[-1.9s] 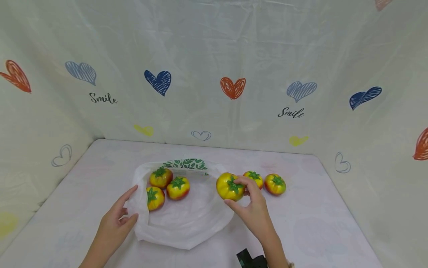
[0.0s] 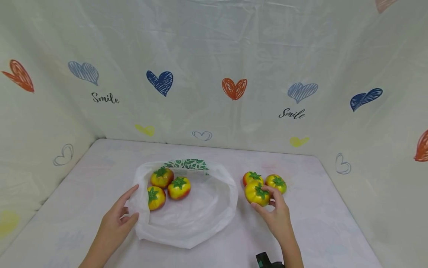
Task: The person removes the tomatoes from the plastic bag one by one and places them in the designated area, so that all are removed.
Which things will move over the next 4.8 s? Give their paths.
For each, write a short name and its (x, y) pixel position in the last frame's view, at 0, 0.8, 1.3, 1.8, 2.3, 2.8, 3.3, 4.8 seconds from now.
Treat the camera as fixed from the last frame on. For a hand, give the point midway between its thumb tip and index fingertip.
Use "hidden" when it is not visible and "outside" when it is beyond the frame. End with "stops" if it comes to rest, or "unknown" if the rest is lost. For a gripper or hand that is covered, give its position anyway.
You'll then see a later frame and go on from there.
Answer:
yellow-red toy tomato: (257, 194) (261, 199) (262, 202) stops
right hand: (256, 197) (260, 203) (263, 205) (263, 205) (262, 201) (263, 198) (252, 198) (202, 195)

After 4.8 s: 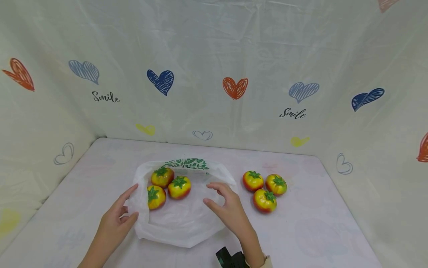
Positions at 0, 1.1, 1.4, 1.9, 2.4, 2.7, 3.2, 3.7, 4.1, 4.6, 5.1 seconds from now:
yellow-red toy tomato: (179, 188) (179, 188) (179, 188) (179, 188) (177, 189) (177, 189) (178, 190) (179, 190) (179, 192) (181, 198) (183, 201)
right hand: (202, 195) (186, 188) (181, 186) (173, 187) (171, 188) (171, 189) (172, 192) (174, 193) (174, 195) (175, 201) (178, 204)

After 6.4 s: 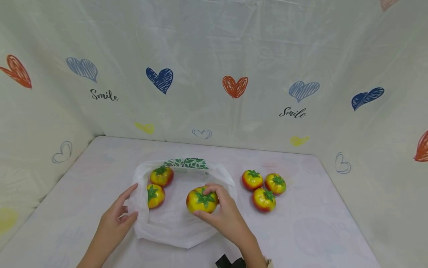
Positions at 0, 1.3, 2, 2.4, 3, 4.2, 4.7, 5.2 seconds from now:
yellow-red toy tomato: (201, 201) (237, 201) (253, 201) (265, 200) (283, 200) (288, 206) stops
right hand: (196, 205) (235, 206) (252, 204) (265, 200) (284, 198) (291, 204) (290, 202) (285, 198)

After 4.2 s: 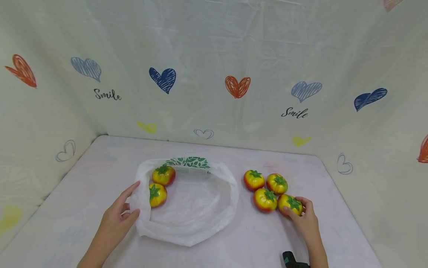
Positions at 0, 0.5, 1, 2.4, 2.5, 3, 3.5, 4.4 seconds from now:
right hand: (292, 204) (292, 202) (287, 198) (211, 199) (206, 197) (182, 196) (166, 197) (155, 192)

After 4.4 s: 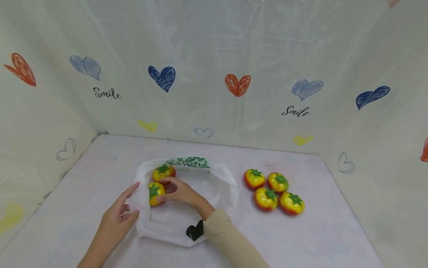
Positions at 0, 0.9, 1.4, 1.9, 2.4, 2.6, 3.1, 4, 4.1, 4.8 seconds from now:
yellow-red toy tomato: (156, 194) (157, 194) (157, 194) (157, 195) (162, 194) (164, 194) (174, 197) (212, 202) (216, 203) (241, 204)
right hand: (154, 191) (149, 193) (151, 194) (153, 193) (159, 194) (161, 194) (172, 197) (211, 203) (216, 203) (242, 204)

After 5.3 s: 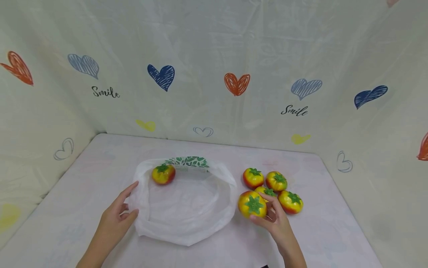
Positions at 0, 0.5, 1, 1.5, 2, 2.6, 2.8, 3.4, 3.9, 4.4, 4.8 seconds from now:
yellow-red toy tomato: (252, 205) (256, 209) (257, 214) stops
right hand: (253, 204) (257, 209) (259, 216) (257, 215) (257, 215) (261, 214) (263, 212) (258, 202) (237, 201) (214, 195) (197, 188)

